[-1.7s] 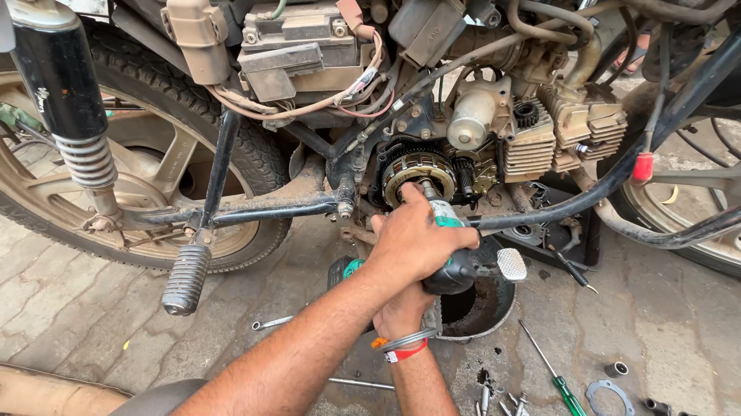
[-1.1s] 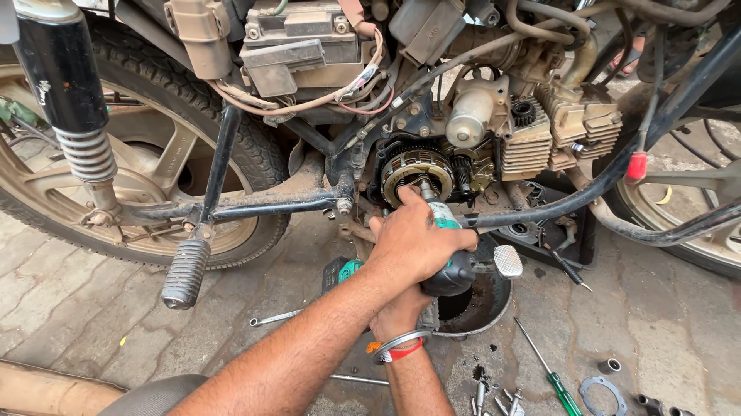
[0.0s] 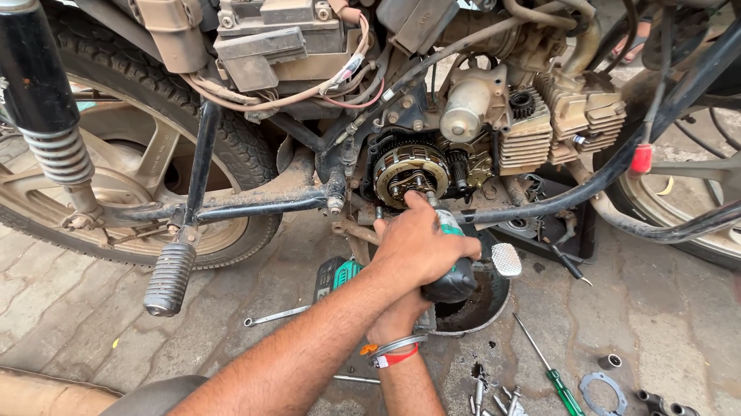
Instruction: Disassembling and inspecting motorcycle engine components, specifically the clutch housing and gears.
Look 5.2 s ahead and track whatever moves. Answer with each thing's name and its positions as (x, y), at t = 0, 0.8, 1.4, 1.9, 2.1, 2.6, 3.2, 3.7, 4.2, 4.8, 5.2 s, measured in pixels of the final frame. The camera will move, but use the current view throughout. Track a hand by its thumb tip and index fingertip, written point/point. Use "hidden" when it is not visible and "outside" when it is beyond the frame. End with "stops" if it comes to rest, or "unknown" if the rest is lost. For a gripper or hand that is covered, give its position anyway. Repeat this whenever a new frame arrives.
teal cordless impact wrench: (449, 263) (449, 267) (428, 277) (425, 271) (424, 272) (426, 274) (424, 275) (414, 279) (406, 273) (411, 265) (408, 266)
small steel socket: (432, 198) (432, 199) (414, 214) (409, 205) (406, 208) (409, 210) (407, 210) (406, 218) (397, 209) stops
left hand: (477, 256)/(417, 213) (478, 260)/(413, 212) (452, 265)/(405, 231) (452, 263)/(402, 229) (449, 261)/(405, 239) (451, 266)/(401, 231) (447, 268)/(409, 246) (407, 171)/(400, 200) (409, 180)/(416, 207) stops
right hand: (425, 263)/(399, 241) (416, 261)/(399, 246) (391, 269)/(383, 256) (385, 274)/(366, 268) (407, 281)/(364, 272) (402, 282)/(371, 272) (404, 281)/(376, 263) (366, 276)/(371, 280) (358, 272)/(361, 277) (364, 265)/(364, 269) (362, 265)/(369, 267)

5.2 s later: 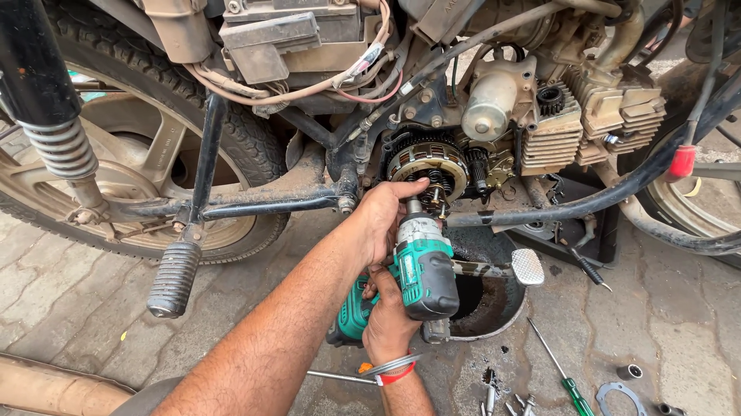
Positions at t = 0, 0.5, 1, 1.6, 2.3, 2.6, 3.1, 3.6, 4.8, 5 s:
teal cordless impact wrench: (425, 272) (421, 273) (418, 282) (423, 327) outside outside outside outside stops
clutch lifter plate with bearing: (433, 201) (432, 198) (432, 201) (437, 237) (410, 275) (442, 299) (429, 309) (430, 303) (458, 308) (462, 311)
small steel socket: (415, 206) (414, 206) (414, 210) (422, 239) (332, 390) outside outside outside stops
left hand: (425, 180)/(433, 207) (424, 177)/(427, 205) (427, 178)/(428, 203) (433, 215)/(426, 235) (427, 251)/(412, 272) (457, 278)/(436, 291) (450, 287)/(425, 295) (447, 282)/(422, 292) (419, 243)/(427, 246) (455, 272)/(453, 257)
right hand: (375, 267)/(382, 269) (374, 271)/(379, 272) (372, 275)/(376, 277) (371, 310)/(374, 314) unknown

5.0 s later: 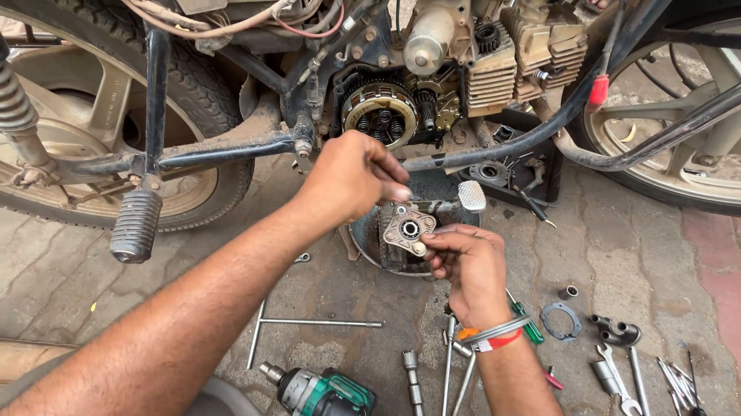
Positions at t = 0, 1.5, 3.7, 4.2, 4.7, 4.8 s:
left hand: (402, 195)/(400, 181) (428, 206)/(418, 195) (419, 244)/(400, 235) (368, 216)/(354, 202) (361, 155)/(367, 140) (361, 155)/(371, 135)

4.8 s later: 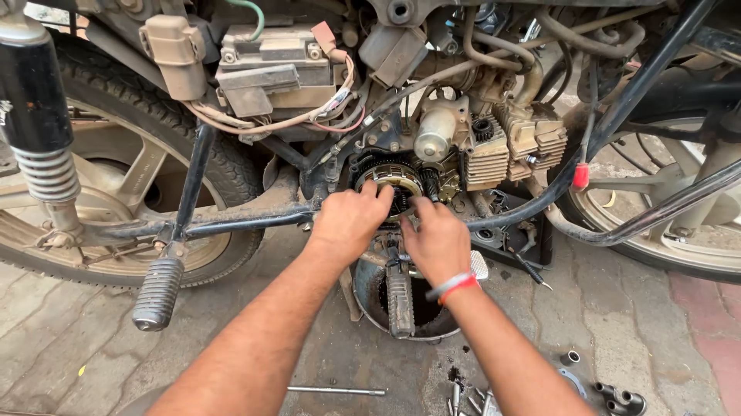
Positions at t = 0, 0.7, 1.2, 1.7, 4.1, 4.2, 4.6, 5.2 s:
black clutch coil springs: (399, 201) (393, 206) (387, 203) (425, 235) hidden hidden hidden hidden
left hand: (368, 213)/(377, 198) (380, 191)/(367, 187) (374, 218)/(361, 226) (385, 214)/(367, 224) unknown
right hand: (404, 220)/(414, 206) (414, 218)/(413, 211) (394, 204)/(404, 210) (431, 214)/(421, 223) outside outside outside (725, 327)/(704, 310)

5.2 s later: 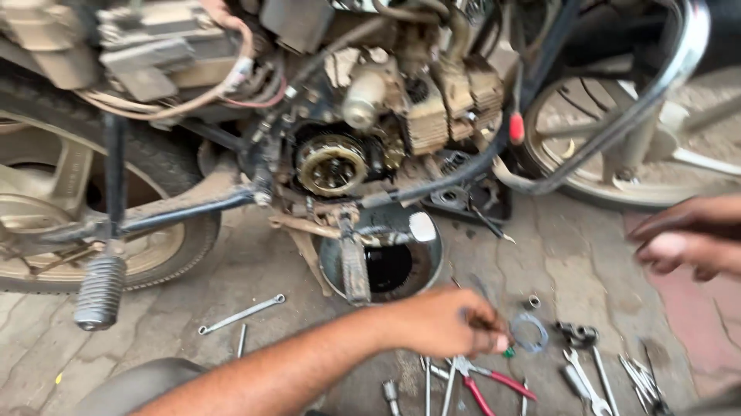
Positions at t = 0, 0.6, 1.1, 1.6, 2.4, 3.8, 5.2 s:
dark gasket strip: (477, 314) (484, 298) stops
left hand: (505, 342)/(511, 332) (306, 164)/(299, 161) (308, 174)/(301, 164) (307, 181)/(310, 170) (311, 182)/(312, 178) (310, 181)/(312, 177) outside
right hand: (662, 245)/(646, 233) (381, 187)/(391, 178) (341, 157)/(347, 154) (343, 172)/(347, 167) (340, 171)/(345, 170) (341, 171)/(346, 167) (331, 358)/(342, 350)

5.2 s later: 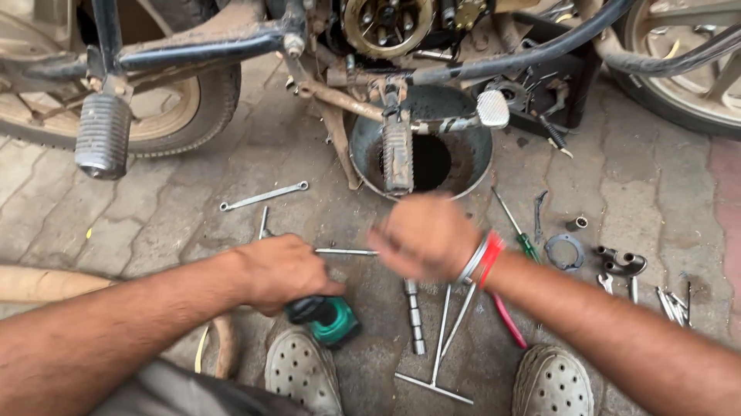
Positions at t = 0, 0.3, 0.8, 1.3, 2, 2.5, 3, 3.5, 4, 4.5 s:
teal cordless impact wrench: (315, 310) (279, 277) (272, 271) (275, 272) (241, 255) (270, 281) (277, 280) (283, 276) stops
small steel socket: hidden (241, 206) (246, 202) hidden hidden (305, 237) (374, 218) (386, 243) (401, 272) hidden
large steel socket: hidden (606, 309) (606, 309) (599, 294) (389, 249) (378, 246) (368, 244) (357, 242) (310, 221) (297, 233)
left hand: (274, 296)/(329, 292) (257, 265)/(294, 265) (247, 265)/(285, 262) (251, 260)/(287, 245) (230, 195)/(218, 202) (315, 255)/(301, 224) (298, 279)/(298, 234) (303, 279)/(281, 224) (295, 268)/(275, 221) (303, 263)/(275, 213)
right hand: (374, 239)/(387, 233) (407, 311)/(424, 304) (440, 298)/(463, 293) (584, 307)/(608, 299) (377, 250)/(380, 246) (303, 216)/(319, 238) (369, 203)/(384, 220) (358, 233)/(354, 235) (306, 205)/(309, 214) (300, 205)/(297, 205)

